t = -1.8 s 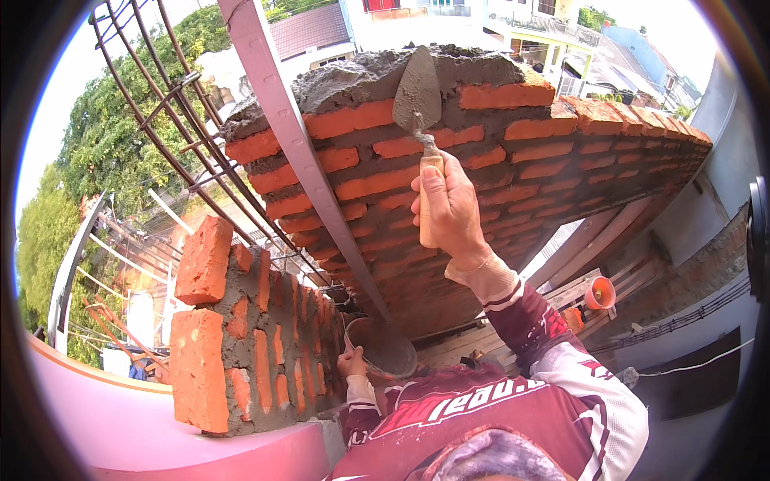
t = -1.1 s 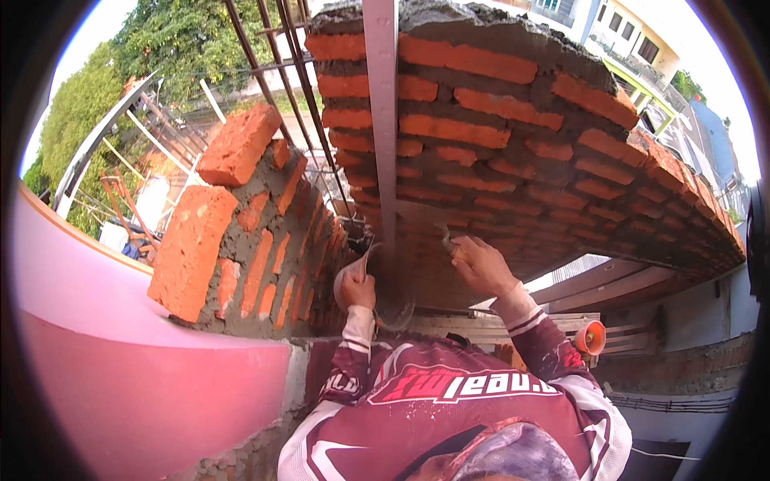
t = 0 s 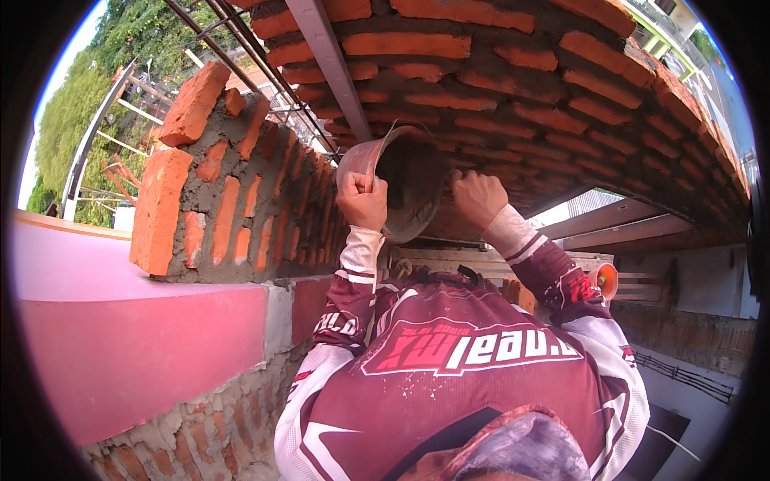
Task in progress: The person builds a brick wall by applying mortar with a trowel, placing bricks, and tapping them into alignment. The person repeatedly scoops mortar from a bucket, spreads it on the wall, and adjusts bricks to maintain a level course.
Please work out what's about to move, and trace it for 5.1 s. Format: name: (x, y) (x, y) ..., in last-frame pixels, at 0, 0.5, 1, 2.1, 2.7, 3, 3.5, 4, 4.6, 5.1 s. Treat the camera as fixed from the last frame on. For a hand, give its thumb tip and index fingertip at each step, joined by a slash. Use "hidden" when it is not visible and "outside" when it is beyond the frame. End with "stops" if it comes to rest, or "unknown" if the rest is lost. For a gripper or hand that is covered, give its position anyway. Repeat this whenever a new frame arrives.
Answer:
steel trowel with wooden handle: (450, 178) (429, 205) outside outside outside outside outside outside outside outside
mortar bucket: (395, 183) (403, 200) (386, 226) (375, 230) (377, 238) (372, 240) (382, 235) (380, 238) (387, 234) (386, 233)
left hand: (375, 177)/(366, 188) (357, 198)/(349, 206) (356, 224)/(350, 233) (345, 231)/(339, 241) (349, 240)/(342, 247) (345, 241)/(340, 248) (352, 233)/(346, 242) (349, 238)/(343, 245) (356, 231)/(350, 238) (356, 231)/(350, 238)
right hand: (454, 200)/(460, 193) (462, 210)/(463, 223) outside outside outside outside (434, 41)/(445, 19) (467, 39)/(478, 20) outside outside

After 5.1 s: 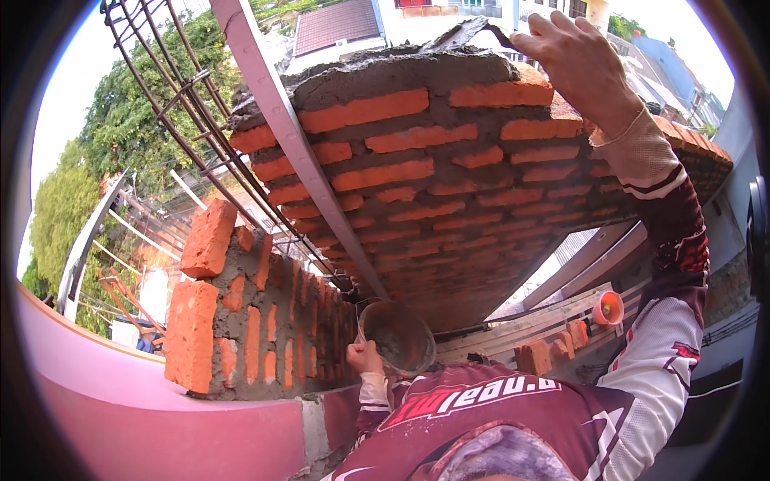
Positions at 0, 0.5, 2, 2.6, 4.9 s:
steel trowel with wooden handle: (481, 31) (532, 103) (467, 359) (434, 386) hidden
mortar bucket: (396, 338) (400, 336) (427, 364) (401, 383) (390, 333)
whole red brick: (533, 357) (533, 357) (533, 357) (535, 352) (666, 202)
red half brick: hidden hidden (543, 346) (543, 346) (384, 375)
left hand: (368, 341)/(364, 348) (375, 337)/(371, 345) (446, 353)/(443, 352) (415, 362)/(409, 360) (395, 363)/(388, 360)
right hand: (538, 53)/(525, 38) (546, 150)/(539, 134) (524, 382)/(527, 381) (527, 373)/(546, 355) (682, 225)/(667, 182)

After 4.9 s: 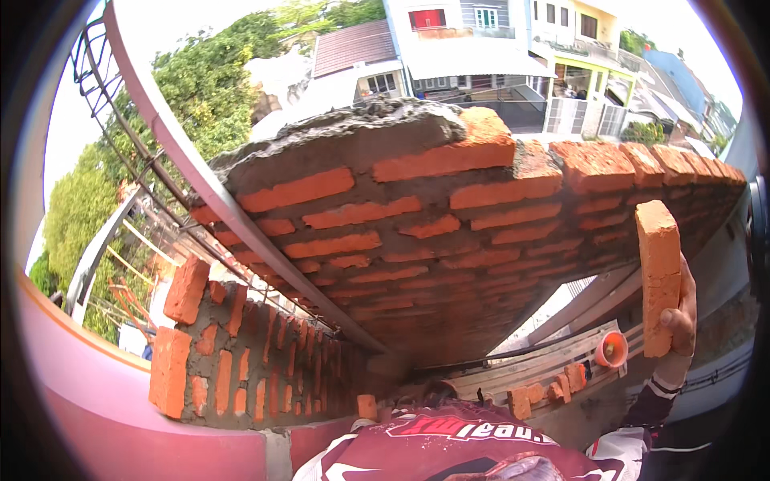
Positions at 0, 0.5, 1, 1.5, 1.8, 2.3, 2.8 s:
whole red brick: (659, 277) (427, 92) (321, 88) (259, 113) (255, 123) (260, 127) (251, 131)
red half brick: (367, 408) (379, 425) (386, 444) (385, 450) (387, 455) (381, 451) (381, 446)
left hand: (375, 399)/(368, 396) (378, 421)/(373, 422) (374, 427)/(370, 429) (374, 432)/(372, 435) (373, 434)/(373, 438) (368, 438)/(369, 443) (370, 434)/(371, 437)
right hand: (673, 311)/(667, 243) (433, 109)/(388, 42) (301, 106)/(302, 57) (238, 127)/(239, 106) (227, 138)/(234, 114) (275, 128)/(261, 101) (259, 133)/(258, 107)

